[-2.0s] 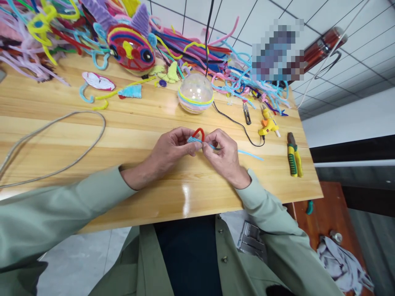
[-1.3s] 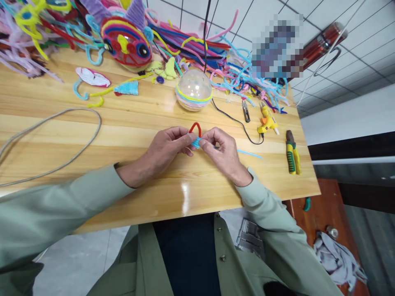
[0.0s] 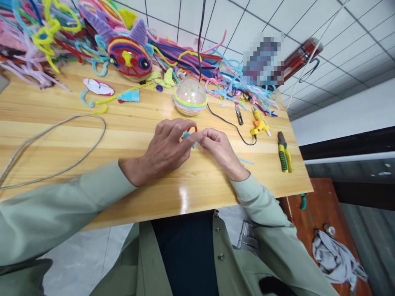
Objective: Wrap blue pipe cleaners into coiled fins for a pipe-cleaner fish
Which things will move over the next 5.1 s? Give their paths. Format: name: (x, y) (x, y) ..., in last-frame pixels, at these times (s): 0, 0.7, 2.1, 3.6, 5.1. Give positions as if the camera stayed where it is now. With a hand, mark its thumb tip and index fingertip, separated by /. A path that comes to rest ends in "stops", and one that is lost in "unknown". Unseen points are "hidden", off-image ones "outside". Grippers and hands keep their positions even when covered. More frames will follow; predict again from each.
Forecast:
blue pipe cleaner coiled on a red loop: (192, 137) (185, 129) (195, 146) (188, 141) (184, 131)
left hand: (184, 143)/(199, 140) (193, 130)/(187, 136) (199, 146)/(192, 151) (189, 141)/(181, 146) (188, 129)/(181, 132)
right hand: (196, 140)/(200, 144) (197, 140)/(199, 138) (198, 133)/(203, 138) (196, 143)/(193, 144) (198, 140)/(194, 130)

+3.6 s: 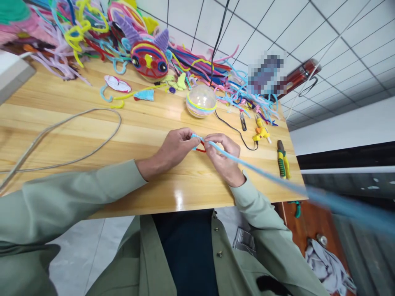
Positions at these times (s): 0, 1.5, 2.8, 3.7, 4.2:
blue pipe cleaner coiled on a red loop: (199, 141) (196, 131) (198, 133) (199, 138) (199, 138)
left hand: (199, 140)/(191, 145) (201, 129)/(193, 132) (207, 134)/(198, 133) (204, 131)/(197, 135) (202, 120)/(196, 137)
right hand: (206, 143)/(204, 144) (209, 141)/(206, 130) (199, 141)/(203, 149) (200, 140)/(204, 145) (201, 140)/(205, 146)

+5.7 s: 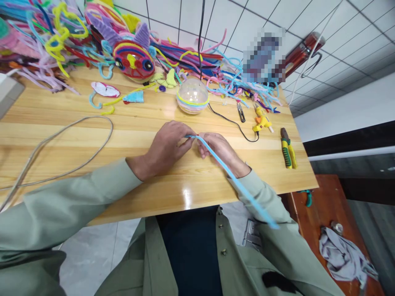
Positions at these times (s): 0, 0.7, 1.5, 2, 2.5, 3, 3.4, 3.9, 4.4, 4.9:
blue pipe cleaner coiled on a red loop: (195, 136) (196, 142) (189, 135) (188, 138) (186, 138) (189, 139) (190, 140) (192, 139) (192, 140) (192, 136)
left hand: (193, 139)/(192, 140) (202, 144)/(197, 146) (192, 136)/(187, 139) (194, 132)/(190, 136) (193, 127)/(190, 132) (193, 128)/(190, 134) (196, 130)/(189, 137) (198, 131)/(191, 137) stops
right hand: (196, 136)/(198, 144) (199, 132)/(202, 135) (194, 142)/(190, 143) (196, 141)/(190, 138) (201, 138)/(196, 135) (187, 144)/(196, 149) (184, 141)/(195, 146) (187, 139)/(198, 147) (192, 140)/(200, 148) (192, 140)/(201, 146)

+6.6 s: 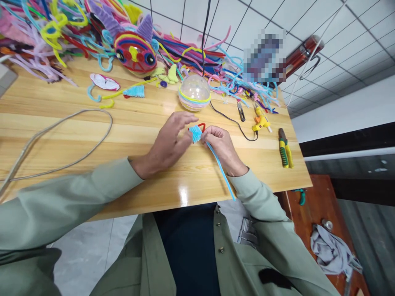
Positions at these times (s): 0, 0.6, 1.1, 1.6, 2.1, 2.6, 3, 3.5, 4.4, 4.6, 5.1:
blue pipe cleaner coiled on a red loop: (196, 134) (193, 132) (197, 138) (197, 142) (195, 145) (195, 145) (196, 143) (196, 143) (189, 135) (189, 135) (188, 132)
left hand: (194, 135)/(200, 126) (200, 133)/(197, 136) (203, 139)/(198, 142) (204, 140)/(199, 143) (204, 137)/(198, 143) (203, 136)/(200, 144) (204, 144)/(200, 144) (201, 144)/(198, 146) (196, 129)/(192, 133) (198, 127)/(193, 133) (194, 122)/(190, 132)
right hand: (201, 137)/(202, 140) (208, 123)/(206, 130) (204, 126)/(207, 123) (202, 127)/(203, 127) (200, 128)/(202, 128) (199, 129)/(202, 129) (200, 129)/(202, 128) (199, 131)/(200, 130) (197, 142)/(190, 142) (198, 142)/(190, 142) (202, 130)/(201, 133)

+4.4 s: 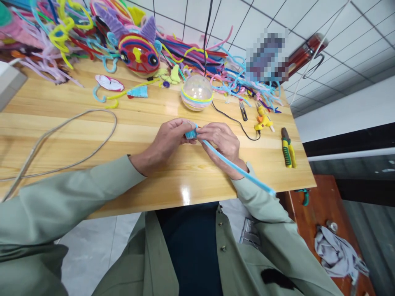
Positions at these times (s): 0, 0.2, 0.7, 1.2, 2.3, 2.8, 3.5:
blue pipe cleaner coiled on a red loop: (192, 134) (192, 135) (191, 131) (194, 133) (195, 131) (199, 136) (202, 143)
left hand: (198, 128)/(194, 132) (201, 126)/(195, 132) (197, 122)/(193, 131) (198, 125)/(195, 132) (203, 128)/(196, 132) (197, 137)/(200, 137) (207, 142)/(200, 146)
right hand: (199, 141)/(193, 141) (200, 141)/(193, 141) (205, 129)/(204, 132) (191, 137)/(203, 141) (198, 132)/(204, 138) (200, 134)/(205, 140) (223, 126)/(213, 140)

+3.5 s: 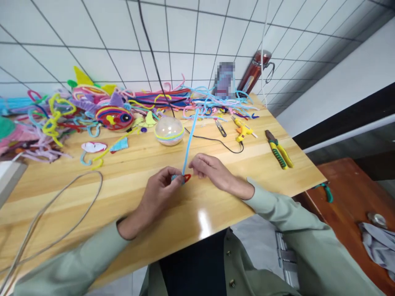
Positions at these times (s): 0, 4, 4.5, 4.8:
blue pipe cleaner coiled on a red loop: (181, 177) (201, 170) stops
left hand: (185, 175)/(181, 179) (207, 164)/(200, 175) (200, 168)/(194, 175) (202, 168)/(197, 175)
right hand: (189, 160)/(191, 170) (219, 111)/(217, 108) (203, 159)/(204, 161) (204, 160)/(207, 162)

